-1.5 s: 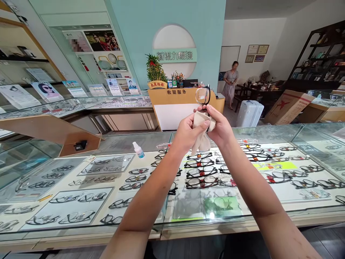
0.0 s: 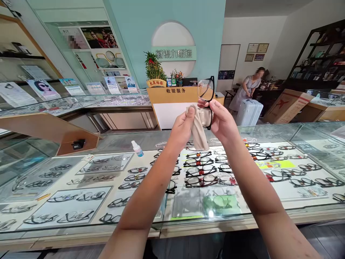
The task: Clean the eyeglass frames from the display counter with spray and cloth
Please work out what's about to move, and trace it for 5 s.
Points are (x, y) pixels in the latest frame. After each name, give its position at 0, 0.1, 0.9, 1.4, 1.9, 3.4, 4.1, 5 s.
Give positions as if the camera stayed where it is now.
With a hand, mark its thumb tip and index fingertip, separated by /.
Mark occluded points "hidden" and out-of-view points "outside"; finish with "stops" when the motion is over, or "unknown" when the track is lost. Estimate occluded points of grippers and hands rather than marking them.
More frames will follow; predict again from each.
black-rimmed eyeglasses: (207, 103) (206, 104) (198, 117) (195, 119) (195, 119) (193, 121) (198, 115) (203, 112)
beige cleaning cloth: (198, 129) (195, 129) (183, 123) (185, 123) (187, 123) (184, 128) (175, 119) (158, 108)
left hand: (195, 106)/(203, 112) (190, 104)/(198, 111) (174, 99)/(183, 106) (185, 103)/(187, 109) (197, 114)/(191, 112) (182, 102)/(185, 115) (161, 92)/(177, 96) (177, 107)/(170, 93)
right hand: (210, 101)/(208, 108) (209, 103)/(207, 109) (197, 117)/(199, 121) (195, 117)/(196, 121) (195, 117)/(196, 121) (190, 120)/(192, 125) (198, 112)/(198, 121) (206, 118)/(208, 126)

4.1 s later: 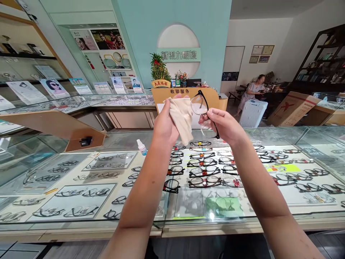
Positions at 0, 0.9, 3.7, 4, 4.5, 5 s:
black-rimmed eyeglasses: (205, 115) (211, 112) (198, 91) (200, 94) stops
beige cleaning cloth: (182, 119) (168, 107) (149, 107) (158, 109) (162, 109) (164, 110)
left hand: (170, 92)/(184, 96) (186, 106)/(179, 93) (192, 108)/(161, 77) (193, 108)/(165, 85) (191, 106)/(169, 88) (190, 105)/(174, 95)
right hand: (206, 113)/(204, 121) (213, 118)/(214, 126) (237, 106)/(245, 93) (224, 109)/(235, 84) (224, 109)/(231, 85) (224, 107)/(229, 86)

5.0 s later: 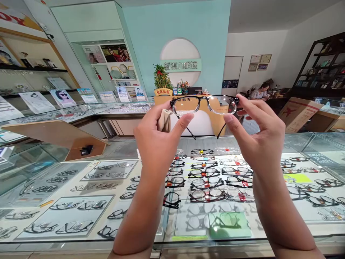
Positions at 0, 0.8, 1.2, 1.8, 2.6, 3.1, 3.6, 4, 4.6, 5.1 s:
black-rimmed eyeglasses: (204, 104) (203, 107) (202, 106) (202, 107) (205, 103) (200, 103) (203, 107) (206, 109) (208, 109) (211, 110)
beige cleaning cloth: (164, 121) (166, 121) (167, 123) (171, 123) (170, 119) (171, 119) (171, 125) (175, 125) (176, 125) (179, 126)
left hand: (191, 116)/(174, 105) (198, 116)/(173, 106) (202, 118)/(174, 103) (202, 119)/(175, 99) (194, 114)/(176, 98) (193, 114)/(173, 96) (199, 118)/(168, 98) (202, 119)/(172, 99) (203, 120)/(175, 99) (206, 122)/(177, 99)
right hand: (227, 117)/(232, 96) (224, 118)/(224, 104) (223, 119)/(219, 107) (222, 119)/(214, 114) (224, 115)/(231, 92) (218, 120)/(231, 90) (243, 105)/(233, 97) (246, 104)/(236, 99) (246, 102)/(238, 102) (247, 101)/(243, 101)

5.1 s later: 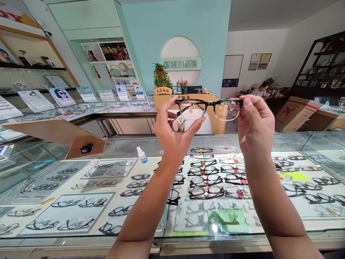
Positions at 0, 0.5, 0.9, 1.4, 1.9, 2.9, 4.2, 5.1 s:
black-rimmed eyeglasses: (209, 109) (206, 109) (204, 109) (210, 106) (211, 107) (222, 138) hidden hidden
beige cleaning cloth: (178, 124) (175, 125) (175, 124) (177, 124) (195, 148) (174, 127) (178, 129) (186, 135)
clear-framed eyeglasses: (226, 149) (226, 149) (226, 149) (226, 149) (226, 149) (226, 149) (225, 151) (208, 152)
left hand: (205, 120)/(177, 97) (203, 119)/(176, 99) (203, 119)/(175, 99) (196, 110)/(184, 98) (203, 112)/(212, 122) (194, 127)/(186, 129) (192, 130)/(185, 133) (199, 137)/(191, 141)
right hand: (245, 100)/(241, 99) (239, 101)/(236, 105) (232, 104)/(230, 108) (249, 101)/(235, 100) (211, 126)/(209, 121) (223, 143)/(223, 143) (228, 146)/(228, 147) (216, 150)/(209, 148)

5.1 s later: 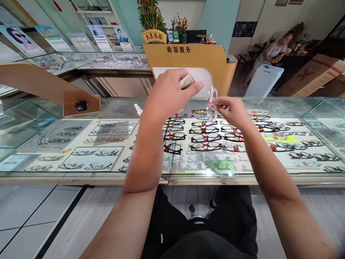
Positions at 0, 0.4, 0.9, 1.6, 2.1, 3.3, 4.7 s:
beige cleaning cloth: (186, 82) (187, 112) (187, 112) (191, 112) (182, 108) (180, 108) (176, 124)
clear-framed eyeglasses: (212, 103) (200, 113) (199, 112) (207, 111) (210, 111) (233, 93) (248, 86)
small spray bottle: (139, 110) (139, 110) (139, 110) (139, 110) (139, 110) (139, 110) (148, 93)
left hand: (201, 86)/(192, 92) (200, 113)/(197, 116) (196, 117)/(196, 117) (202, 115)/(200, 115) (185, 105)/(188, 102) (189, 107)/(183, 104) (162, 98)/(152, 86)
right hand: (218, 107)/(210, 105) (207, 121)/(197, 117) (203, 120)/(196, 117) (208, 114)/(208, 115) (212, 113)/(213, 116) (235, 95)/(232, 98) (245, 91)/(241, 94)

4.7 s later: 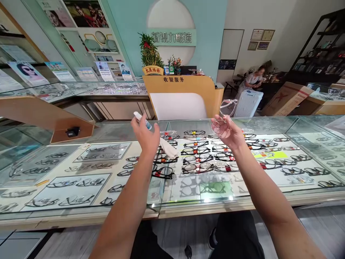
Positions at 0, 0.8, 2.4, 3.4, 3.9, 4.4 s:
clear-framed eyeglasses: (223, 117) (201, 129) (205, 126) stops
small spray bottle: (143, 121) (185, 132) (139, 131) (138, 137) stops
left hand: (156, 124)/(147, 114) (187, 132)/(189, 126) (145, 134)/(141, 132) (166, 140)/(159, 145) (165, 142)/(158, 145) (164, 139)/(161, 140)
right hand: (226, 118)/(224, 119) (204, 133)/(202, 133) (208, 128)/(205, 129) stops

